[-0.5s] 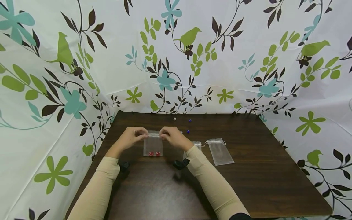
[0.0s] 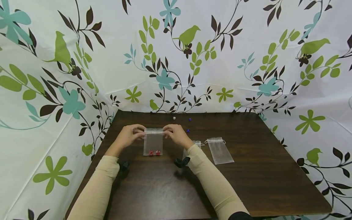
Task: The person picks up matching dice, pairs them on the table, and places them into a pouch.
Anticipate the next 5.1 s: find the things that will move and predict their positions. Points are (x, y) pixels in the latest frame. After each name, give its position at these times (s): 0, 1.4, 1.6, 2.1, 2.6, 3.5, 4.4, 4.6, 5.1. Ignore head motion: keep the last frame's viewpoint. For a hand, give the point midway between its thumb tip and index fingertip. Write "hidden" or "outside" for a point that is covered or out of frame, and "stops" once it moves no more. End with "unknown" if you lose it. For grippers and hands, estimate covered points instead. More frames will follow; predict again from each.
left hand: (142, 133) (138, 133) (138, 133) (136, 133) (136, 133) (132, 134) (172, 147) (178, 151) (180, 154)
right hand: (160, 133) (164, 133) (164, 132) (165, 132) (166, 132) (170, 131) (196, 144) (200, 152) (199, 155)

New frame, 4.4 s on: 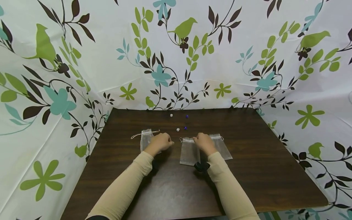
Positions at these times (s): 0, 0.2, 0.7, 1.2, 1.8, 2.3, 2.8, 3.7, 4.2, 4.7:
sheer white drawstring pouch: (190, 152) (190, 152) (189, 150) (184, 145) (182, 138) (184, 135) (184, 139) (181, 142) stops
left hand: (170, 146) (176, 150) (178, 153) (175, 149) (174, 142) (174, 141) (173, 147) (170, 153) (168, 144) (174, 142)
right hand: (194, 142) (198, 150) (197, 154) (191, 147) (188, 142) (188, 142) (188, 147) (187, 150) stops

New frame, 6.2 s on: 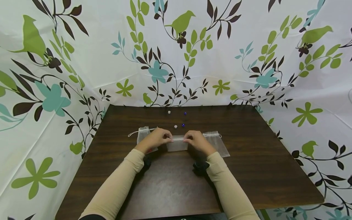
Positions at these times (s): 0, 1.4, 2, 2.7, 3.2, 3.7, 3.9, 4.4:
right hand: (182, 142) (186, 125) (181, 126) (180, 124) (180, 125) (179, 126) (179, 125) (184, 119)

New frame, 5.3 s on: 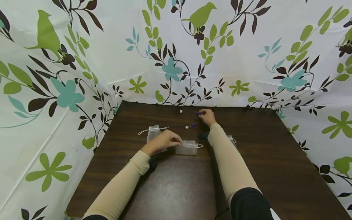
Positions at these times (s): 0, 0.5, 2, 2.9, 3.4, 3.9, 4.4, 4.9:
blue die: (198, 114) (198, 114) (199, 116) (198, 120) (196, 124) (196, 126) (196, 127) hidden
right hand: (199, 114) (197, 113) (199, 116) (197, 121) (196, 124) (194, 126) stops

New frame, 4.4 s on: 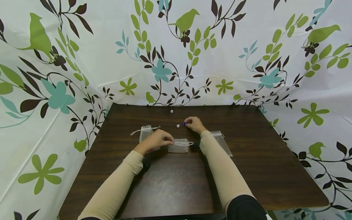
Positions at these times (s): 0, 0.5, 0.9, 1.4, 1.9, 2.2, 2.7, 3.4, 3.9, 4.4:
blue die: (184, 124) (184, 124) (184, 123) (184, 123) (184, 123) (184, 123) (182, 117) (180, 127) (182, 152) (182, 152)
right hand: (184, 125) (183, 125) (182, 124) (182, 124) (182, 125) (181, 124) (181, 118) (178, 128) (180, 135) (182, 145)

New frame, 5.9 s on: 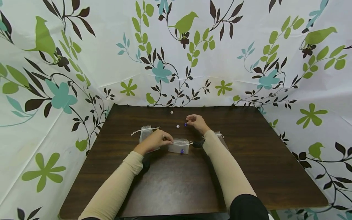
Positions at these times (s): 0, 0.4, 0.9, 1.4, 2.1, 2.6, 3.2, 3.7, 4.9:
blue die: (186, 124) (185, 125) (186, 125) (186, 124) (187, 121) (182, 139) (182, 147) (178, 150) (178, 158)
left hand: (171, 145) (171, 146) (171, 146) (171, 146) (172, 146) (172, 146) (172, 142) (171, 133) (163, 132)
right hand: (186, 121) (183, 124) (184, 124) (184, 124) (185, 121) (181, 139) (181, 142) (183, 133) (190, 133)

